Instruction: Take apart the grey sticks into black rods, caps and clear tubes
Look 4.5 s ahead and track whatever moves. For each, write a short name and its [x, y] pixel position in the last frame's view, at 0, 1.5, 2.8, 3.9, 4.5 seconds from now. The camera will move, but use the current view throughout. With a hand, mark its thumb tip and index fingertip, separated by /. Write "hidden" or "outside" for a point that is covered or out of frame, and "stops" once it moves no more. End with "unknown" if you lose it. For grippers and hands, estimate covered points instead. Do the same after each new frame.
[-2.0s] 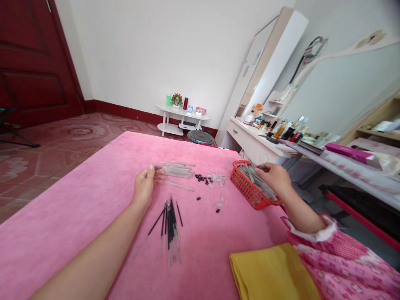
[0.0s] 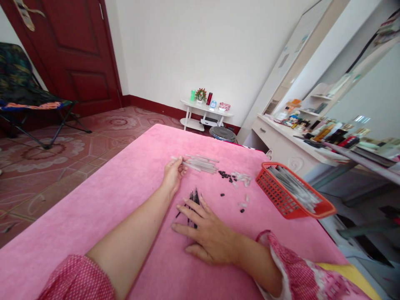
bunch of black rods: [193, 208] [201, 193] stops
clear grey pen tube: [186, 162] [192, 162] [199, 168] [203, 170] [206, 171]
black rod: hidden [230, 164] [216, 171] hidden hidden
left hand: [183, 158]/[185, 160] [186, 161]/[186, 159] [199, 165]/[199, 164] [205, 169]/[205, 168] [207, 170]/[205, 168]
right hand: [188, 254]/[176, 230] [236, 166]/[238, 164] [222, 179]/[218, 175] [223, 175]/[224, 172] [224, 174]/[223, 180]

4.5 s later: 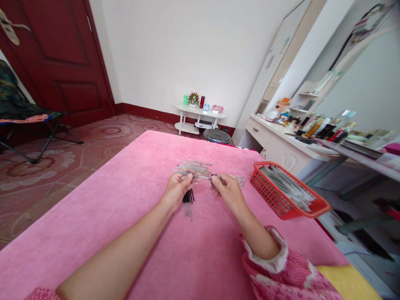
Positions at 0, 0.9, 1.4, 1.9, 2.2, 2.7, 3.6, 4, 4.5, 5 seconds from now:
clear grey pen tube: [194, 177] [194, 176] [194, 176] [194, 177] [194, 177] [194, 174] [205, 183] [206, 183] [204, 185] [205, 193]
small clear cap: hidden hidden hidden hidden hidden [242, 182] [224, 177] [220, 178] hidden hidden
left hand: [194, 175]/[194, 173] [195, 176]/[195, 174] [193, 175]/[194, 174] [194, 175]/[195, 173] [193, 174]/[194, 172] [197, 175]/[200, 176] [205, 186]/[208, 182] [205, 185]/[206, 190] [202, 187]/[207, 188] [205, 195]/[208, 188]
right hand: [212, 178]/[212, 185] [210, 179]/[211, 187] [212, 182]/[214, 181] [212, 181]/[212, 183] [222, 174]/[220, 185] [243, 188]/[243, 183] [226, 179]/[221, 176] [223, 179]/[217, 177] [219, 182]/[218, 190] [210, 194]/[209, 197]

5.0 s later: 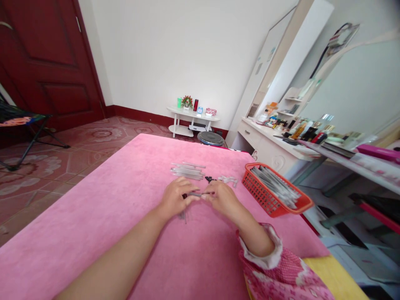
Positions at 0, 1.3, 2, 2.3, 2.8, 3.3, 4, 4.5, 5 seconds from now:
clear grey pen tube: hidden [185, 175] [182, 173] [180, 176] [171, 174] [163, 171] [166, 172] [183, 181] [175, 176]
black rod: hidden hidden hidden hidden [186, 199] [186, 190] [187, 195] [198, 184] hidden
left hand: [199, 197]/[202, 190] [173, 171]/[180, 173] [188, 180]/[188, 181] [188, 179]/[186, 179] [176, 173]/[177, 173] [165, 168]/[167, 169] [168, 168]/[173, 171] [187, 177]/[188, 179] [177, 173]/[177, 172]
right hand: [204, 196]/[203, 199] [200, 181]/[198, 178] [193, 187]/[192, 188] [192, 193]/[193, 193] [196, 213]/[196, 216] [198, 207]/[195, 212] [200, 207]/[197, 210] [204, 189]/[203, 189] [217, 181]/[213, 180]

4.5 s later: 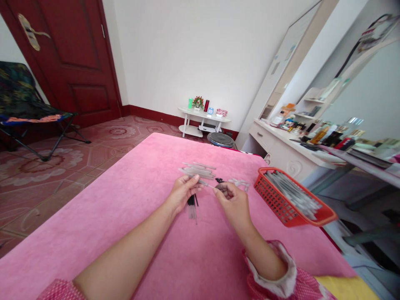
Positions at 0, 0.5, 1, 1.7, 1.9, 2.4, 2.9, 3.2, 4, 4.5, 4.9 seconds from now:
clear grey pen tube: [195, 181] [187, 176] [188, 176] [190, 177] [192, 178] [196, 181] [199, 183] stops
small black cap: hidden hidden [220, 185] [215, 186] [213, 184] [211, 185] [213, 187] stops
left hand: [199, 177]/[200, 179] [189, 173]/[189, 172] [192, 174]/[192, 174] [197, 176]/[196, 177] [198, 177]/[198, 178] [202, 180]/[201, 180] [204, 183]/[203, 181] stops
right hand: [216, 191]/[215, 191] [229, 184]/[225, 182] [222, 184]/[219, 183] [217, 189]/[215, 186] [215, 187]/[213, 185] [214, 187]/[212, 184] [216, 183]/[213, 195] [216, 184]/[214, 195] [214, 185]/[214, 193] [213, 185]/[214, 191] [217, 183]/[217, 195]

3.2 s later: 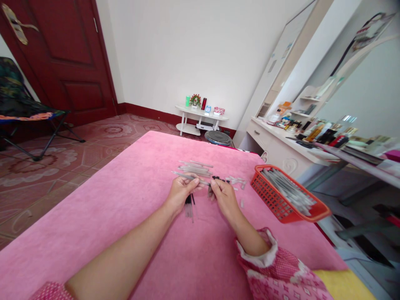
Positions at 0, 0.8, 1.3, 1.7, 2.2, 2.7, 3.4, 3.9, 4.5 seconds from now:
clear grey pen tube: [195, 182] [195, 182] [194, 182] [195, 182] [193, 180] [196, 180] [208, 181] [209, 182] [210, 184]
small black cap: [209, 185] [209, 185] [208, 185] [210, 186] [208, 185] [201, 196] hidden hidden hidden
small clear cap: hidden hidden hidden hidden [240, 203] [223, 179] [230, 175] [226, 179] [226, 180]
left hand: [199, 180]/[198, 178] [200, 180]/[199, 179] [200, 181]/[199, 180] [200, 181]/[199, 180] [199, 179]/[198, 178] [200, 179]/[204, 179] [206, 183]/[211, 184] unknown
right hand: [212, 182]/[210, 193] [211, 183]/[211, 191] [210, 183]/[210, 189] [214, 181]/[214, 193] [240, 201]/[244, 201] [224, 179]/[226, 177] [232, 173]/[231, 175] [228, 181]/[228, 178] [229, 182]/[225, 179]

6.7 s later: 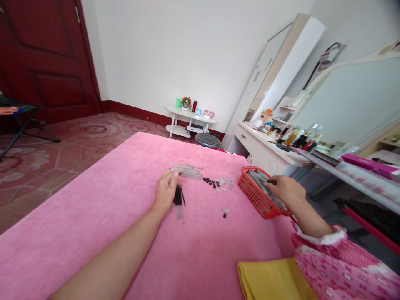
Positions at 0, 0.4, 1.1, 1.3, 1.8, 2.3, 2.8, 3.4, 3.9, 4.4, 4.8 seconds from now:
clear grey pen tube: hidden hidden [185, 179] [188, 175] [171, 173] [171, 173] [170, 173] [162, 169] [158, 167] [157, 167] [178, 174]
black rod: hidden [183, 197] [183, 197] [183, 197] [183, 198] [185, 198] [186, 186] [184, 181] [181, 179] [182, 181] [197, 178]
left hand: [178, 174]/[184, 173] [166, 170]/[174, 170] [172, 172]/[179, 175] [178, 174]/[183, 178] [175, 172]/[178, 176] [175, 172]/[178, 176] [174, 172]/[177, 175] [167, 168]/[168, 168] [156, 167]/[158, 165] [160, 165]/[161, 166] [182, 174]/[182, 174]
right hand: [266, 182]/[268, 181] [216, 180]/[212, 178] [199, 186]/[198, 183] [198, 186]/[196, 185] [189, 203]/[191, 203] [191, 208]/[191, 208] [195, 200]/[190, 201] [197, 193]/[191, 191] [195, 190]/[190, 190] [197, 190]/[191, 190] [206, 181]/[199, 181]

